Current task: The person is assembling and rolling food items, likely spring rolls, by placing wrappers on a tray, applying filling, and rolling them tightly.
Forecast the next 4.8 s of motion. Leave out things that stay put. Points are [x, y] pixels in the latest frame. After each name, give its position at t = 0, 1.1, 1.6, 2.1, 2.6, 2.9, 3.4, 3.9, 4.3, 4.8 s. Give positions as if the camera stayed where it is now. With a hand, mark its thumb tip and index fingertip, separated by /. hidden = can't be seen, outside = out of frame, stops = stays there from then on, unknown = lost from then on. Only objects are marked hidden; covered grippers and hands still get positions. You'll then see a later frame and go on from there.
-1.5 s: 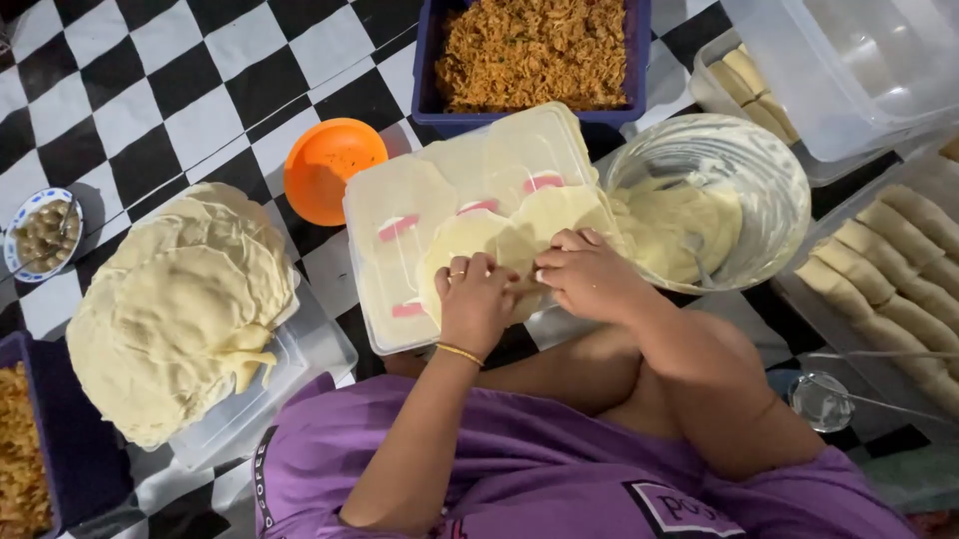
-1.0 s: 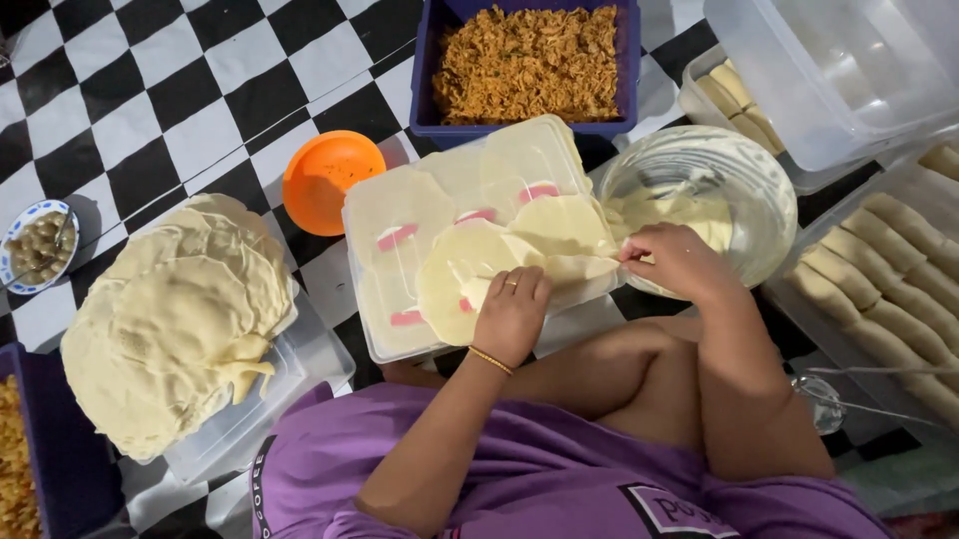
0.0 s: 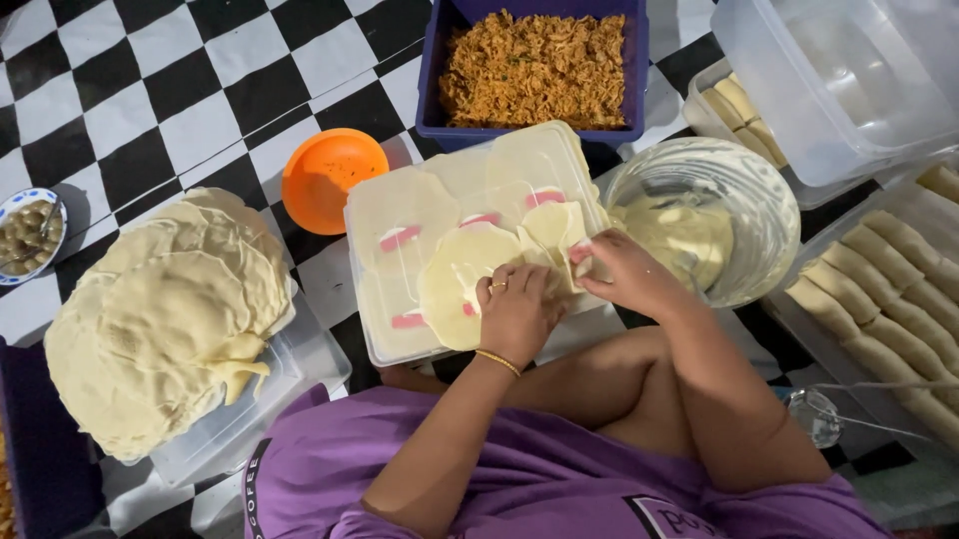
pale wrapper with filling (spring roll): [556, 247] [561, 246] [565, 231] [568, 227] [560, 206] [562, 196] [578, 233] [568, 231] [610, 217] [954, 208]
left hand: [565, 309]/[548, 271] [546, 259]/[536, 232] [543, 238]/[531, 228] [545, 244]/[551, 219] [529, 209]/[536, 194] [545, 217]/[546, 192] [544, 214]/[581, 203] [486, 215]/[563, 207] [536, 215]/[600, 198] [463, 327]/[467, 292]
right hand: [579, 280]/[581, 262] [583, 258]/[592, 251] [587, 224]/[597, 225] [583, 243]/[588, 224] [580, 205]/[583, 186] [577, 211]/[580, 190] [565, 224]/[581, 189] [569, 289]/[584, 219] [596, 234]/[602, 203] [937, 235]/[955, 213]

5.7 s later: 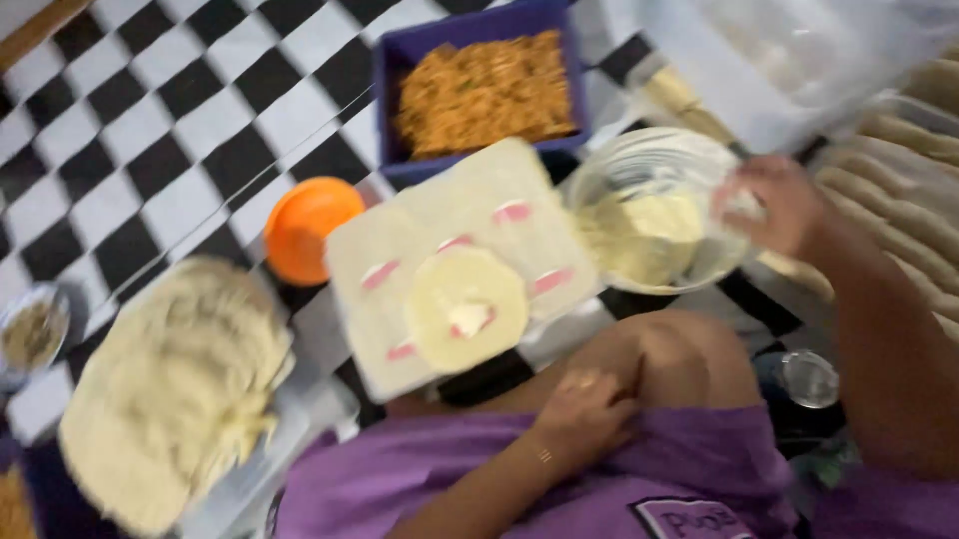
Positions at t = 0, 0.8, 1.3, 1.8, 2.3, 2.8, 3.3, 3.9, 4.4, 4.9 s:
pale wrapper with filling (spring roll): [468, 310] [448, 300] [448, 287] [443, 282] [428, 293] [443, 289] stops
left hand: [637, 423]/[630, 406] [452, 357]/[442, 349] [432, 314]/[431, 316] [431, 321]/[440, 315] [415, 350]/[411, 348] [428, 334]/[421, 321] [460, 349]/[454, 326] [461, 343]/[443, 308] [456, 325]/[452, 312] [446, 314]/[433, 303]
right hand: [726, 218]/[723, 207] [511, 342]/[500, 324] [481, 290]/[483, 285] [462, 335]/[461, 310] [441, 343]/[442, 332] [522, 301]/[522, 286] [467, 308]/[473, 303] [466, 315]/[464, 295] [466, 323]/[480, 308] [462, 303]/[471, 292]

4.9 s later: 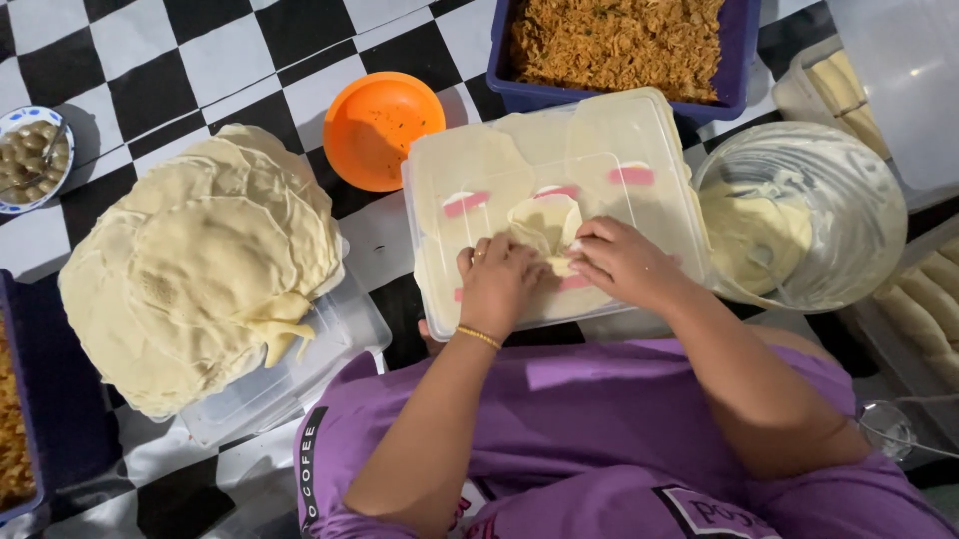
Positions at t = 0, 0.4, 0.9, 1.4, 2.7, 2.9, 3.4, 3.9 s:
pale wrapper with filling (spring roll): [548, 244] [546, 236] [548, 228] [551, 221] [550, 197] [545, 194] [539, 204] [541, 210]
left hand: [543, 273]/[531, 257] [530, 279]/[524, 250] [515, 230]/[532, 222] [532, 241]/[531, 216] [534, 227]/[536, 177] [546, 222]/[543, 188] [513, 187]/[540, 180] [504, 186]/[542, 173]
right hand: [575, 267]/[586, 259] [578, 266]/[589, 250] [569, 221]/[565, 221] [562, 234]/[564, 217] [565, 201]/[562, 177] [554, 197]/[554, 165] [576, 270]/[531, 170] [549, 276]/[545, 170]

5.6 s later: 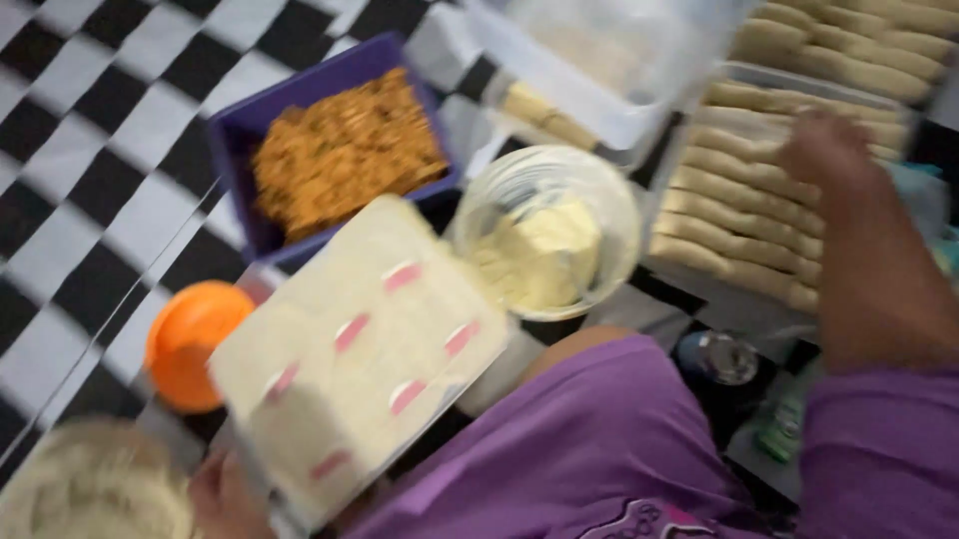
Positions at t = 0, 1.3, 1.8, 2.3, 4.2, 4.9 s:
clear rectangular plastic lid: [360, 356] [165, 440] outside outside hidden hidden
small clear plastic spoon: hidden hidden hidden hidden [509, 272] [465, 240]
left hand: [232, 462]/[225, 462] outside outside outside outside [195, 472]/[164, 487]
right hand: [799, 154]/[817, 137] [516, 265]/[475, 265] [484, 240]/[471, 239] [507, 268]/[472, 284] [525, 269]/[527, 265] [502, 244]/[502, 235]

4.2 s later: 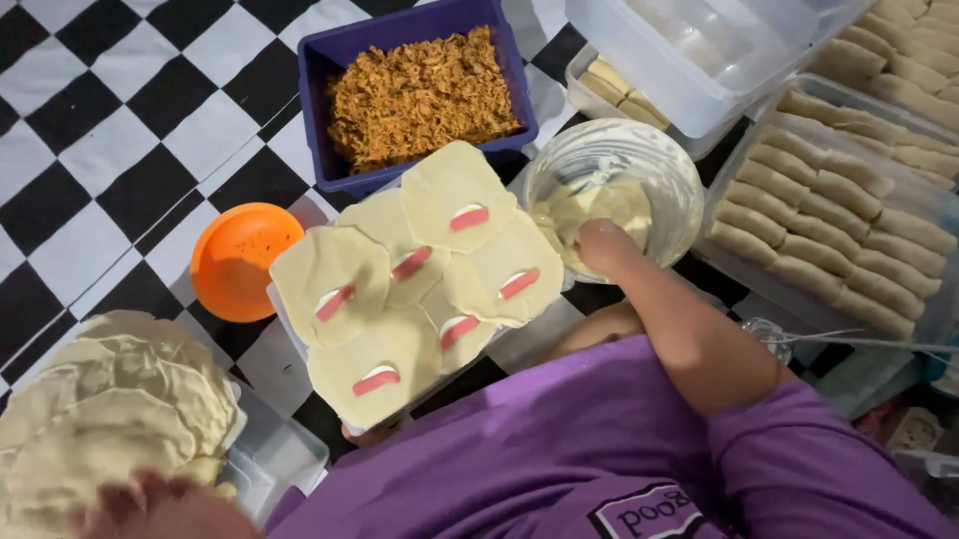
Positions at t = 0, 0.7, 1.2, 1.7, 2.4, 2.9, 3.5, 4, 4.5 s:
small clear plastic spoon: [572, 244] [563, 190] [531, 178] [579, 230] [589, 215] [590, 210] [588, 238] [585, 207] [437, 231]
left hand: [84, 507]/[74, 492] [239, 364]/[211, 369] [257, 368]/[229, 370] [253, 364]/[236, 367] [259, 366]/[239, 368] [257, 366]/[235, 368] [260, 367]/[238, 370] [269, 359]/[248, 360] [263, 360]/[243, 361]
right hand: [584, 247]/[585, 245] [589, 206]/[587, 199] [563, 196]/[560, 190] [585, 235]/[594, 233] [623, 233]/[619, 223] [625, 226]/[625, 223] [597, 240]/[597, 240] [616, 223]/[608, 219] [471, 243]/[469, 242]

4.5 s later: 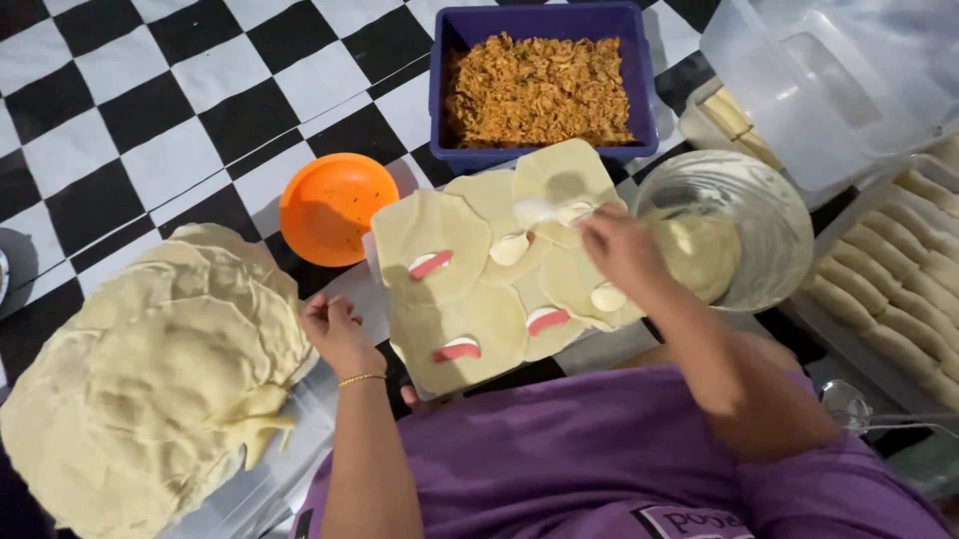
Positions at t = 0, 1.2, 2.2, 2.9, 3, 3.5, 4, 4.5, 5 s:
small clear plastic spoon: [551, 214] [680, 244] [592, 271] [680, 273] [672, 263] [665, 210] [502, 188] [703, 268] [700, 278]
left hand: [340, 301]/[322, 297] [355, 296]/[342, 293] [337, 290]/[322, 286] [346, 301]/[332, 297] [348, 299]/[333, 297] [361, 290]/[348, 290] [351, 290]/[338, 289] [356, 299]/[342, 296] [354, 304]/[341, 303]
right hand: [583, 233]/[579, 232] [696, 255]/[696, 258] [636, 284]/[626, 274] [689, 278]/[694, 277] [692, 277]/[696, 271] [695, 227]/[692, 225] [539, 206]/[531, 206] [721, 266]/[717, 274] [740, 283]/[737, 292]

